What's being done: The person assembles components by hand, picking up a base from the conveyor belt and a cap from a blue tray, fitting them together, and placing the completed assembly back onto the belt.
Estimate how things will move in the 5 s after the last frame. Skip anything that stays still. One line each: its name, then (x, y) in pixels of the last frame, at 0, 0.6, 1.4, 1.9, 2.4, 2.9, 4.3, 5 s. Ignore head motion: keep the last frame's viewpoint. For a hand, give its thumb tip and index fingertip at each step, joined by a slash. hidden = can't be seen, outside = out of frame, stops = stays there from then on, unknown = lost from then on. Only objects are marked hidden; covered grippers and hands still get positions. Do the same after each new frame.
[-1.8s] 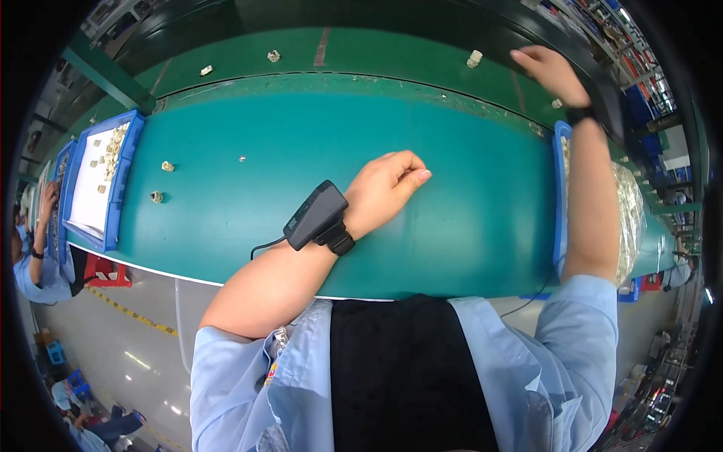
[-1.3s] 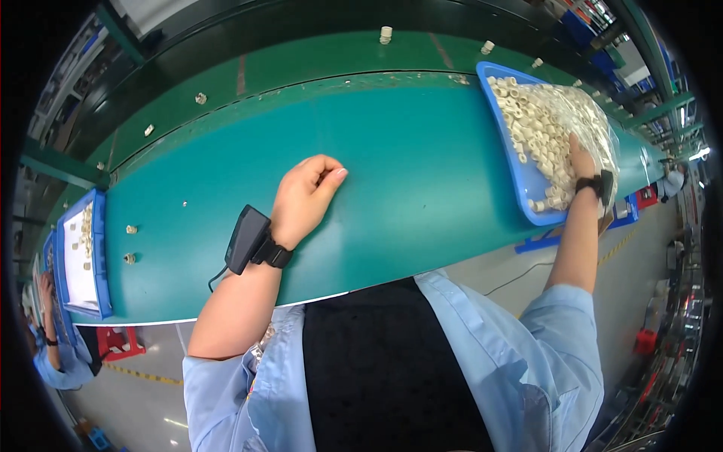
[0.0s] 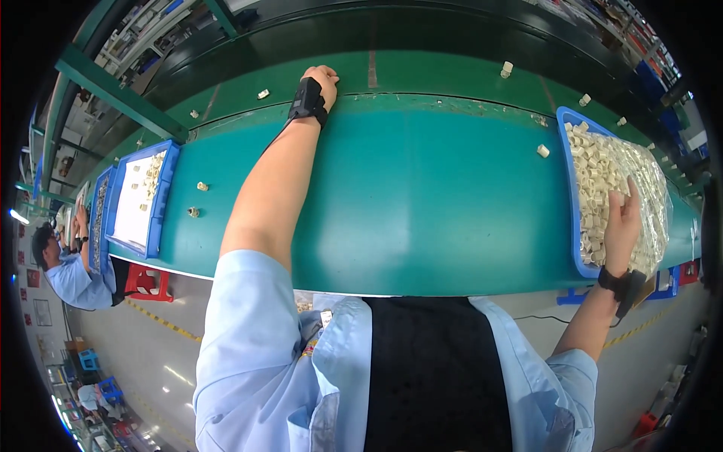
cream base with metal contacts: hidden (440, 170) (436, 176) (434, 179) (457, 172) (441, 171) (546, 192) hidden
cream plastic cap: hidden (473, 153) (455, 176) (448, 182) (473, 169) (454, 171) (541, 196) (540, 131)
cream plastic cap: (543, 150) (543, 150) (543, 150) (543, 150) (543, 150) (543, 150) hidden (382, 173)
left hand: (342, 77)/(331, 66) (440, 175)/(440, 154) (436, 188)/(440, 174) (431, 186)/(431, 182) (434, 177)/(431, 163) (433, 182)/(436, 155) (537, 267)/(550, 262) (392, 175)/(393, 164)
right hand: (615, 194)/(621, 183) (481, 161)/(468, 131) (460, 182)/(453, 167) (450, 195)/(446, 178) (459, 174)/(455, 161) (449, 179)/(441, 162) (503, 205)/(502, 183) (517, 80)/(530, 76)

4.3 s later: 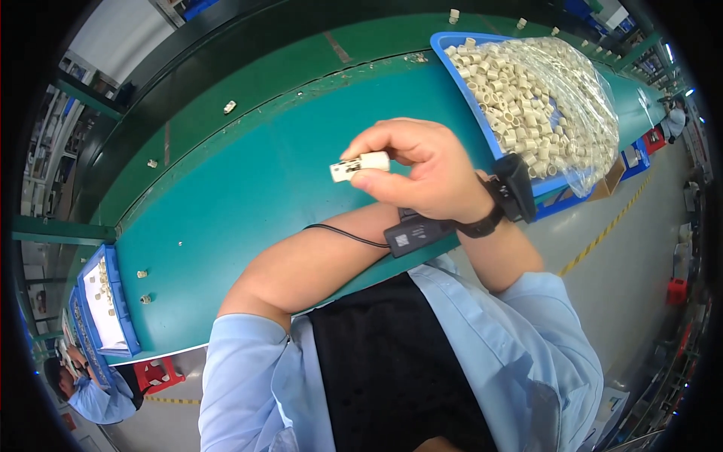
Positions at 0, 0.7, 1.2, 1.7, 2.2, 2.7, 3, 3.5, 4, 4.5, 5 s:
cream base with metal contacts: (345, 169) hidden hidden (300, 55) stops
cream plastic cap: (374, 163) (331, 92) (300, 46) stops
cream base with metal contacts: (229, 107) (229, 107) (229, 107) (252, 100) (276, 94) (280, 191) (279, 196) (279, 205) (269, 180) (287, 114) (311, 52)
cream plastic cap: hidden (248, 205) (235, 194) (305, 118) (373, 112) (321, 162) (307, 181) (299, 193) (284, 164) (293, 102) (307, 44)
cream base with metal contacts: (151, 164) (151, 164) (151, 164) (151, 164) (151, 164) (151, 164) (151, 164) (151, 164) (151, 164) (184, 164) (229, 166)
left hand: (467, 212)/(479, 199) (271, 195)/(270, 184) (242, 186)/(243, 172) (272, 78)/(258, 73) (274, 83)/(284, 80) (270, 181)/(290, 172) (273, 187)/(291, 182) (295, 202)/(288, 193) (284, 181)/(274, 170) (240, 93)/(221, 88) (252, 106)/(250, 104)
right hand: (363, 183)/(350, 161) (378, 31)/(392, 20) (271, 143)/(252, 131) (313, 132)/(296, 115) (374, 122)/(360, 97) (329, 177)/(319, 152) (324, 188)/(308, 165) (315, 195)/(302, 180) (292, 175)/(279, 160) (334, 36)/(342, 29) (432, 21)/(433, 16)

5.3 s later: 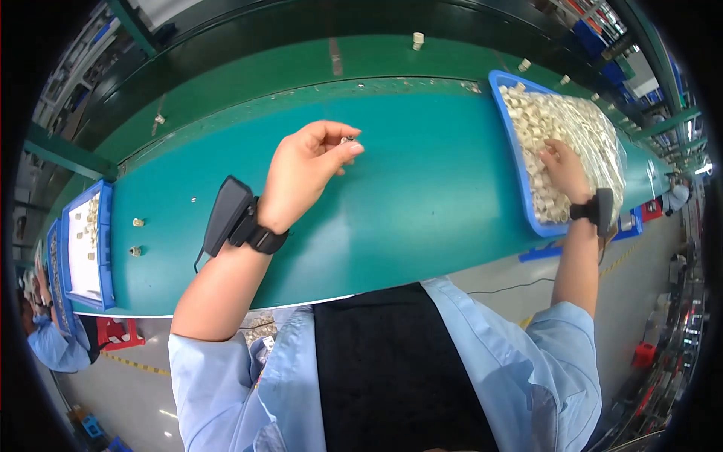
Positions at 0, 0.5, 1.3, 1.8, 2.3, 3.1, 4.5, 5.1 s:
cream base with metal contacts: (348, 140) (354, 199) (336, 218) (318, 221) (319, 221) hidden (429, 67) (429, 67)
cream plastic cap: hidden hidden (391, 195) (344, 200) (340, 208) (328, 36) (432, 59) (432, 59)
cream base with metal contacts: (159, 119) (159, 119) (159, 119) (159, 119) (159, 119) hidden (339, 224) (357, 227)
left hand: (356, 146)/(356, 136) (358, 200)/(362, 181) (356, 218)/(356, 189) (340, 219)/(343, 196) (334, 219)/(332, 213) (239, 74)/(215, 70) (343, 226)/(343, 205) (366, 229)/(369, 206)
right hand: (542, 155)/(546, 147) (538, 139)/(540, 137) (409, 197)/(400, 178) (382, 192)/(367, 160) (355, 218)/(344, 191) (368, 36)/(378, 33) (542, 165)/(548, 162) (477, 194)/(472, 168)

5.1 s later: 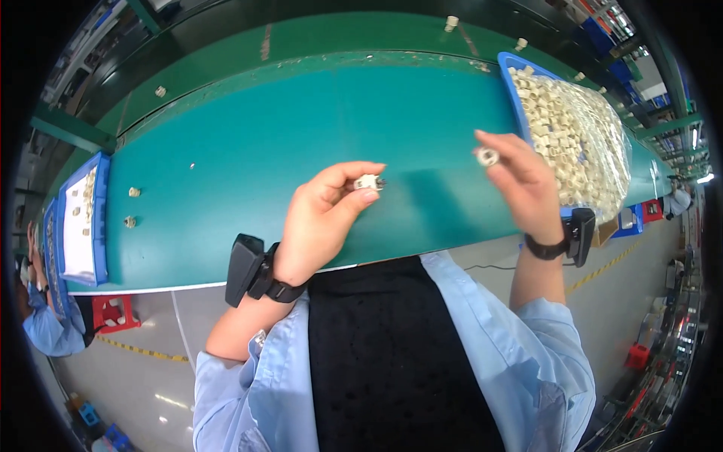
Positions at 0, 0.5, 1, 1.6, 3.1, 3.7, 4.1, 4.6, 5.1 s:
cream base with metal contacts: (368, 182) (346, 190) (356, 198) hidden (438, 27) stops
cream plastic cap: (487, 157) (392, 180) (392, 192) (382, 194) (442, 19) stops
cream base with metal contacts: (160, 92) (160, 92) (160, 92) (160, 92) (308, 99) (354, 187) (370, 197) (351, 208) (364, 205)
cream plastic cap: hidden hidden hidden hidden hidden (554, 142) (456, 171) (404, 193) (397, 194)
left hand: (374, 193)/(378, 170) (364, 197)/(365, 171) (364, 207)/(357, 195) (361, 206)/(365, 184) (314, 109)/(314, 104) (359, 198)/(355, 178) (378, 205)/(374, 178) (367, 211)/(354, 200) (365, 212)/(358, 206)
right hand: (490, 164)/(486, 137) (401, 194)/(386, 163) (397, 207)/(386, 177) (386, 210)/(376, 183) (531, 79)/(531, 70) (547, 148)/(554, 143) (456, 183)/(450, 152) (405, 198)/(394, 179) (396, 176)/(394, 196)

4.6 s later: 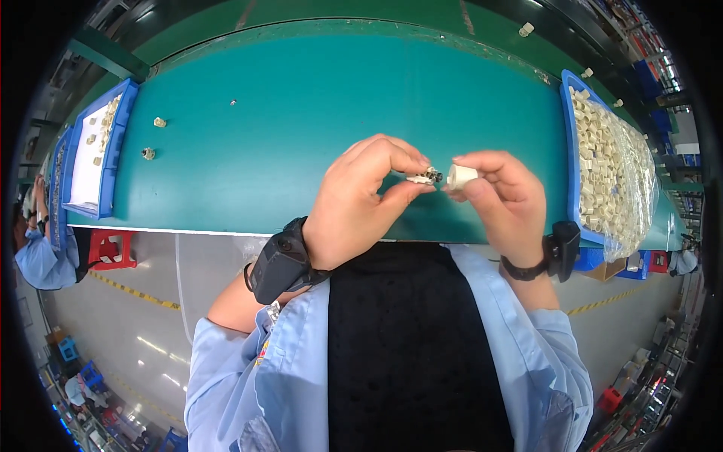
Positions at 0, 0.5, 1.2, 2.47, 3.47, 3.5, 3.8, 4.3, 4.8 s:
cream base with metal contacts: (425, 176) (427, 172) (428, 157) outside (596, 34) stops
cream plastic cap: (462, 176) (451, 174) (441, 163) outside (603, 30) stops
left hand: (424, 186)/(416, 171) (420, 186)/(417, 178) (422, 173)/(417, 170) (388, 107)/(373, 75) (374, 93)/(370, 79) (372, 93)/(368, 79) (354, 86)/(353, 78) (366, 93)/(364, 88) (381, 118)/(382, 109)
right hand: (469, 182)/(459, 160) (460, 158)/(451, 178) (455, 137)/(447, 173) outside (420, 82)/(419, 70) (420, 81)/(420, 69) (413, 80)/(411, 74) (419, 79)/(417, 74) (426, 82)/(423, 78)

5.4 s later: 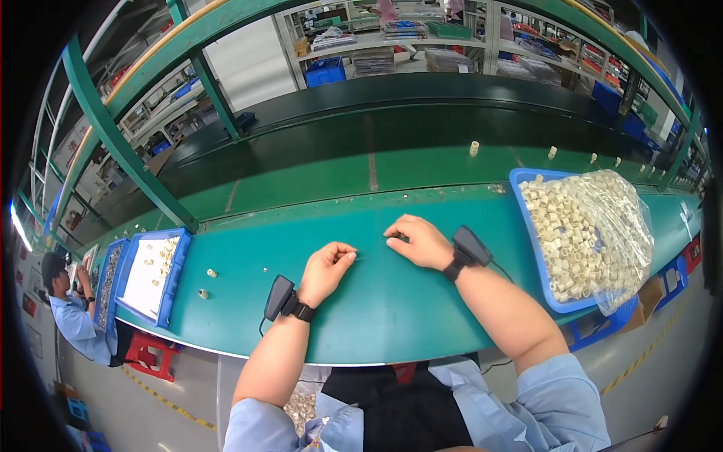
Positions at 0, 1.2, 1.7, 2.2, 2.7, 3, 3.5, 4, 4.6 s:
left hand: (352, 256)/(352, 253) (362, 257)/(361, 255) (370, 267)/(368, 261) (367, 273)/(367, 266) (360, 266)/(361, 263) (363, 266)/(364, 262) (367, 265)/(365, 261) (367, 269)/(366, 266) (372, 333)/(403, 298)

